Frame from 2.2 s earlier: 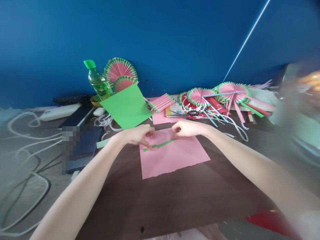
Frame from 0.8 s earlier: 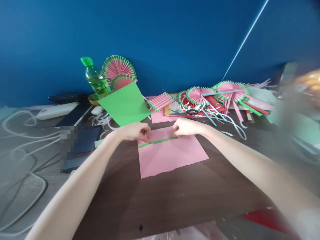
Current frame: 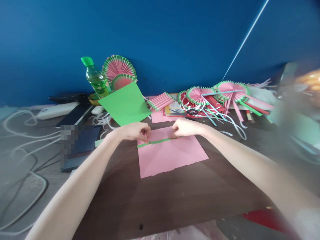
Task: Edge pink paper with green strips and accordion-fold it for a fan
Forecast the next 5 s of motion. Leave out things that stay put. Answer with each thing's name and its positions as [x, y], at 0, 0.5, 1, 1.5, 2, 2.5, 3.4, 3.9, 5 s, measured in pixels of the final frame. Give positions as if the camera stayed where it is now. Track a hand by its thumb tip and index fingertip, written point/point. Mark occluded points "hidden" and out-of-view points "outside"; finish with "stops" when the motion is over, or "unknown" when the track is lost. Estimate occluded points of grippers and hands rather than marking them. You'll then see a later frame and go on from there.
long green paper strip: [169, 139] [169, 139] [168, 140] [169, 140] [169, 140] [172, 138] [182, 134] hidden [183, 133]
black-handled scissors: [178, 114] [178, 114] [178, 114] [178, 114] [178, 114] [178, 114] [183, 114] [189, 113] [215, 144]
left hand: [148, 142]/[146, 139] [148, 142]/[147, 139] [149, 142]/[147, 140] [148, 142]/[146, 140] [148, 142]/[146, 140] [149, 140]/[146, 140] [176, 148]/[183, 134] unknown
right hand: [173, 137]/[180, 138] [174, 137]/[180, 138] [173, 138]/[180, 139] [176, 137]/[180, 139] [176, 136]/[180, 138] [173, 130]/[183, 132] [191, 120]/[187, 112] [196, 117]/[189, 113] [216, 144]/[211, 150]

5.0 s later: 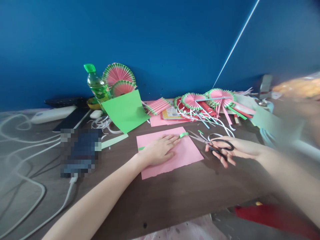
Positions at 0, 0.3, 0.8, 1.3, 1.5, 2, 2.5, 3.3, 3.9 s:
long green paper strip: [181, 135] [181, 137] [181, 136] [181, 137] [181, 137] [180, 136] [180, 136] [174, 134] [169, 133]
short green paper strip: [141, 149] [141, 148] [141, 148] [142, 148] [141, 148] [140, 147] [140, 148] [140, 137] hidden
black-handled scissors: [210, 143] [210, 144] [207, 147] [206, 148] [205, 148] [200, 114] [196, 116] stops
left hand: [175, 154]/[181, 140] [175, 153]/[182, 140] [176, 153]/[180, 140] [175, 153]/[180, 140] [175, 153]/[180, 140] [174, 153]/[180, 140] [175, 153]/[180, 139] [169, 143]/[174, 139] [167, 130]/[175, 132]
right hand: [210, 144]/[206, 150] [212, 146]/[209, 151] [201, 147]/[201, 151] [197, 149]/[202, 153] [198, 148]/[201, 152] [200, 117]/[198, 113] [177, 119]/[174, 121] [170, 130]/[165, 132] [173, 125]/[169, 127]

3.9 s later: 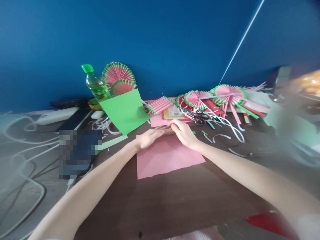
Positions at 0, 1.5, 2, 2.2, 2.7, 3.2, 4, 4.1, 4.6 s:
long green paper strip: [169, 135] [163, 136] [163, 135] [163, 135] [163, 136] [163, 135] [167, 137] [170, 137] [170, 137]
white tape roll: hidden hidden hidden hidden [114, 119] [119, 112] [139, 122] [143, 118] [161, 116]
right hand: [174, 125]/[169, 128] [168, 133]/[166, 136] [167, 134]/[164, 136] [168, 135]/[164, 137] [168, 135]/[165, 138] [167, 135]/[166, 137] [171, 135]/[168, 137] [170, 131]/[167, 132] [169, 126]/[164, 118]

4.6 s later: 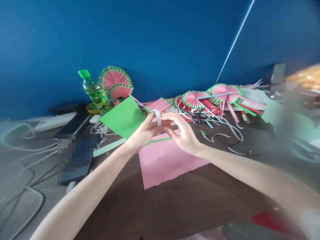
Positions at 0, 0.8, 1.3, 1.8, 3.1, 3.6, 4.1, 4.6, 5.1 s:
white tape roll: [158, 119] [160, 121] [160, 120] [160, 122] [161, 124] [158, 122] [160, 123] [162, 125] [157, 122]
left hand: [167, 127]/[167, 115] [163, 126]/[167, 124] [164, 130]/[167, 125] [164, 129]/[168, 125] [165, 126]/[166, 126] [165, 130]/[166, 123] [163, 130]/[165, 127] [164, 126]/[166, 125] [162, 131]/[164, 128]
right hand: [167, 128]/[160, 120] [166, 128]/[165, 125] [166, 127]/[166, 126] [167, 127]/[167, 127] [169, 127]/[168, 130] [166, 126]/[167, 127] [167, 127]/[170, 130] stops

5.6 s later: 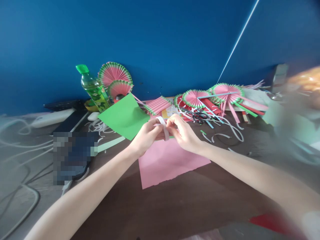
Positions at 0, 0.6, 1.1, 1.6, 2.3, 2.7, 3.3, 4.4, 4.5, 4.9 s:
white tape roll: [162, 126] [160, 124] [159, 125] [159, 124] [157, 122] [160, 120] [156, 122] [152, 119] [154, 121] [161, 122]
left hand: [165, 125]/[166, 127] [163, 130]/[164, 125] [163, 125]/[162, 125] [164, 131]/[164, 125] [165, 130]/[168, 117] [164, 126]/[163, 112] [159, 119]/[160, 118] [159, 127]/[162, 116] [159, 130]/[164, 118] [162, 126]/[169, 120]
right hand: [169, 126]/[170, 130] [167, 126]/[167, 125] [168, 128]/[168, 132] [168, 126]/[168, 129] [169, 125]/[169, 128] [167, 130]/[170, 124] [167, 132]/[167, 129] [168, 128]/[166, 127] [170, 123]/[169, 123] [176, 112]/[177, 110]

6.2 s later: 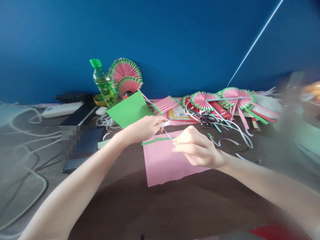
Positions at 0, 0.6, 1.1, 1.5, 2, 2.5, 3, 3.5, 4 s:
white tape roll: [163, 124] [153, 115] [161, 121] [151, 128] [151, 129] [151, 129] [151, 129] [151, 130] [146, 136]
left hand: [163, 125]/[171, 127] [152, 117]/[158, 116] [160, 123]/[164, 122] [150, 134]/[152, 133] [154, 142]/[149, 138] [154, 143]/[149, 138] [155, 144]/[149, 137] [155, 137]/[151, 136] [165, 130]/[166, 136]
right hand: [182, 144]/[174, 155] [186, 152]/[177, 158] [177, 126]/[172, 126] [177, 138]/[166, 136] [178, 142]/[166, 142] [179, 141]/[166, 142] [179, 141]/[166, 143] [177, 135]/[168, 135] [189, 113]/[181, 110]

